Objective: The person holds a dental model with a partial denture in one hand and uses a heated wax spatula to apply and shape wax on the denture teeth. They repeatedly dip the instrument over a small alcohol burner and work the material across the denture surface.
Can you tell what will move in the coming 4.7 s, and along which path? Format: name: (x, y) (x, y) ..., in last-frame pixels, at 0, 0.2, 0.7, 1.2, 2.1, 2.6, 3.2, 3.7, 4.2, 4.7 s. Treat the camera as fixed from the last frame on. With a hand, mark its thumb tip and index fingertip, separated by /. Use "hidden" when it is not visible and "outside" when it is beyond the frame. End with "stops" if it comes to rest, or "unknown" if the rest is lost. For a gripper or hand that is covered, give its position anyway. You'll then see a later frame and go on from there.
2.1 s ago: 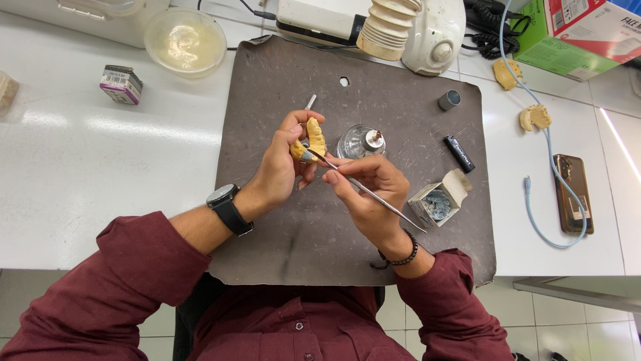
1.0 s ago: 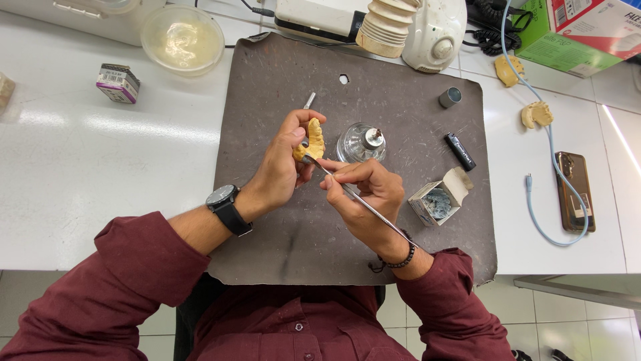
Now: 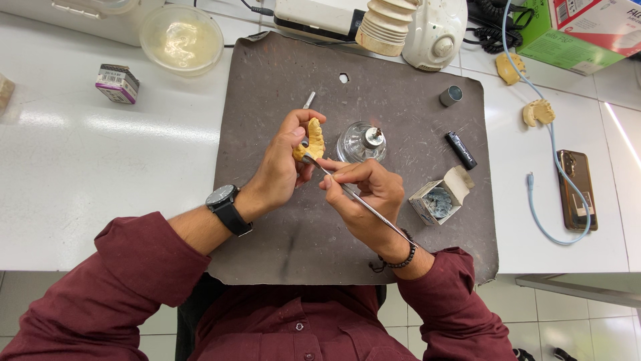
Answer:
yellow dental model with blue wax: (314, 144) (314, 142) (314, 142) (316, 141) (318, 142) (318, 151) (311, 198) (308, 171) (320, 157) (322, 159)
metal wax spatula: (365, 203) (365, 199) (363, 201) (365, 200) (365, 203) (390, 193) (364, 193) (364, 183) (372, 186) (433, 195)
left hand: (297, 129)/(322, 121) (298, 127)/(323, 119) (298, 128)/(323, 121) (300, 126)/(324, 119) (303, 126)/(327, 120) (298, 120)/(335, 128) (305, 128)/(346, 199) (281, 109)/(340, 166) (326, 165)/(339, 157) (324, 162)/(332, 165)
right hand: (330, 177)/(339, 180) (331, 171)/(341, 176) (328, 176)/(338, 177) (329, 174)/(340, 176) (329, 176)/(340, 179) (371, 167)/(387, 167) (333, 180)/(340, 168) (332, 168)/(346, 156) (343, 166)/(358, 152) (422, 172)/(425, 172)

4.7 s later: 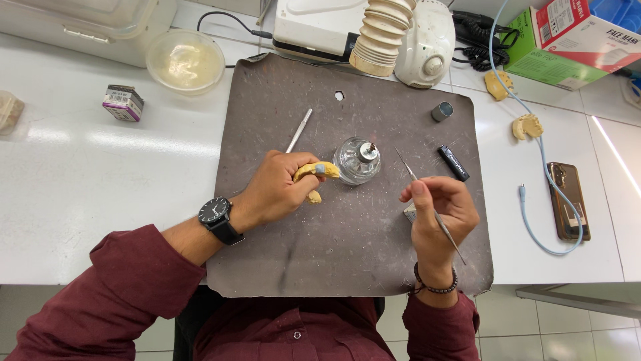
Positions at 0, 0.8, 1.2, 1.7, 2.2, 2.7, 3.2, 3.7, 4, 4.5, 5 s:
yellow dental model with blue wax: (312, 172) (322, 174) (321, 172) (337, 176) (339, 182) (341, 197) (341, 195) (340, 191) (340, 186) (353, 182) (348, 180)
metal wax spatula: (432, 208) (405, 198) (405, 200) (412, 198) (413, 198) (412, 199) (412, 197) (409, 195) (473, 199) (583, 231) (548, 229)
left hand: (315, 176)/(324, 179) (330, 183)/(332, 172) (338, 184)/(341, 175) (353, 208)/(363, 165) (352, 211)/(366, 161) (344, 229)/(371, 192) (346, 226)/(371, 190) (346, 221)/(368, 184) (348, 217)/(372, 179) (360, 215)/(384, 177) (357, 213)/(379, 174)
right hand: (418, 183)/(422, 183) (393, 182)/(401, 181) (393, 183)/(400, 180) (400, 181)/(409, 180) (399, 182)/(410, 179) (398, 181)/(408, 178) (396, 181)/(405, 176) (395, 177)/(403, 174) (455, 187)/(465, 177) (567, 226)/(560, 228) (508, 217)/(520, 219)

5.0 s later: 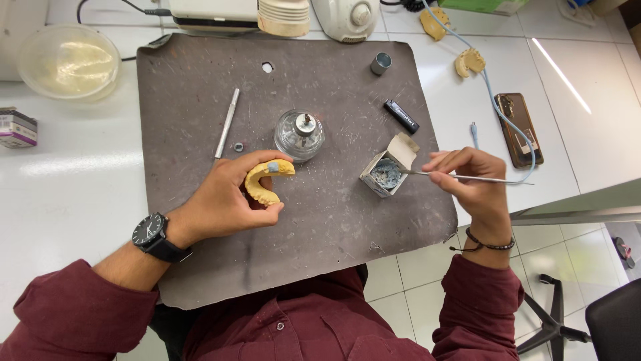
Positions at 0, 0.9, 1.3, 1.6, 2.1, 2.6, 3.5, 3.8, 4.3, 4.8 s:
yellow dental model with blue wax: (260, 178) (261, 178) (260, 181) (255, 177) (241, 162) (244, 177) (252, 185) stops
metal wax spatula: (466, 178) (446, 156) (443, 154) (453, 142) (318, 176) (327, 192) (329, 201) stops
left hand: (278, 207)/(291, 163) (278, 210)/(293, 165) (277, 212)/(293, 168) (274, 207)/(284, 162) (262, 182)/(257, 138) (268, 200)/(258, 152) (269, 206)/(260, 159) stops
right hand: (432, 174)/(441, 174) (409, 161)/(420, 160) (407, 158)/(418, 159) (432, 135)/(428, 130) (280, 165)/(294, 161) (284, 178)/(300, 179) (285, 186)/(299, 186) stops

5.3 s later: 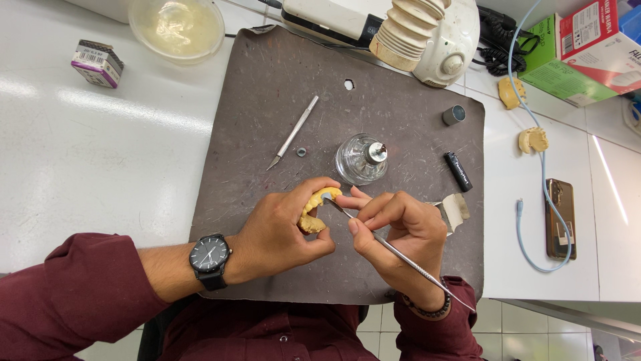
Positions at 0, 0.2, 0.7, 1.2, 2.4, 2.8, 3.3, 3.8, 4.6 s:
metal wax spatula: (401, 254) (401, 254) (430, 249) (451, 224) (423, 210) (421, 210) (419, 203) (417, 202) (449, 208)
left hand: (325, 233)/(335, 184) (326, 234)/(335, 184) (329, 240)/(341, 189) (330, 253)/(350, 207) (331, 241)/(347, 199) (333, 243)/(349, 201) (333, 242)/(351, 199) (331, 236)/(350, 201) (328, 237)/(348, 200)
right hand: (354, 221)/(370, 227) (354, 220)/(371, 226) (397, 214)/(416, 218) (414, 193)/(437, 195) (405, 183)/(416, 183) (403, 182)/(413, 183) (404, 178)/(414, 180) (400, 178)/(412, 179) (430, 190)/(441, 185)

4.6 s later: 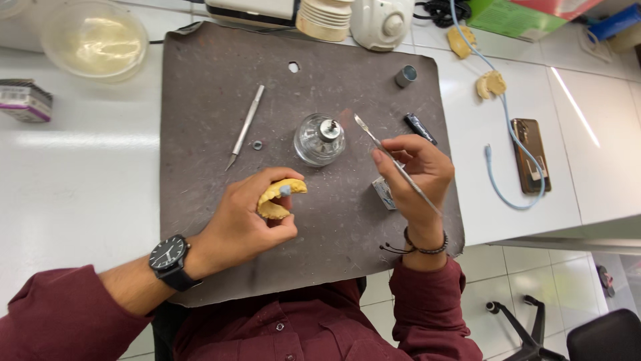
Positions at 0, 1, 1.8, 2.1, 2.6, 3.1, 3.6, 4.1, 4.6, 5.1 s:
metal wax spatula: (399, 166) (470, 198) (418, 174) (383, 165) (408, 176) (373, 193) (371, 198) stops
left hand: (290, 219)/(300, 180) (293, 217)/(302, 178) (292, 217)/(303, 176) (291, 217)/(301, 175) (293, 223)/(305, 181) (311, 222)/(304, 188) (311, 216)/(305, 192) stops
right hand: (379, 154)/(387, 147) (432, 187)/(442, 193) (396, 158)/(405, 156) (362, 147)/(370, 142) (387, 165)/(385, 158) (332, 200)/(348, 195) (326, 202)/(342, 200) stops

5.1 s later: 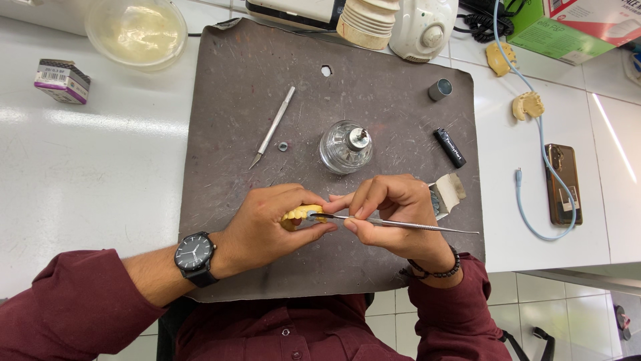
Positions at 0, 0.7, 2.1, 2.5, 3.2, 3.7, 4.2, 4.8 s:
yellow dental model with blue wax: (301, 215) (301, 216) (289, 198) stops
metal wax spatula: (394, 223) (393, 223) (445, 192) (405, 197) (402, 195) (400, 195) (403, 190) (500, 227)
left hand: (330, 232)/(327, 207) (331, 233)/(327, 208) (324, 213)/(312, 203) (325, 211)/(313, 200) (324, 207)/(314, 192) stops
right hand: (347, 223)/(365, 223) (347, 221)/(364, 222) (420, 161)/(431, 161) (390, 175)/(399, 174) (381, 174)/(392, 171) (380, 174)/(390, 170) (384, 169)/(395, 166) (462, 211)/(476, 219)

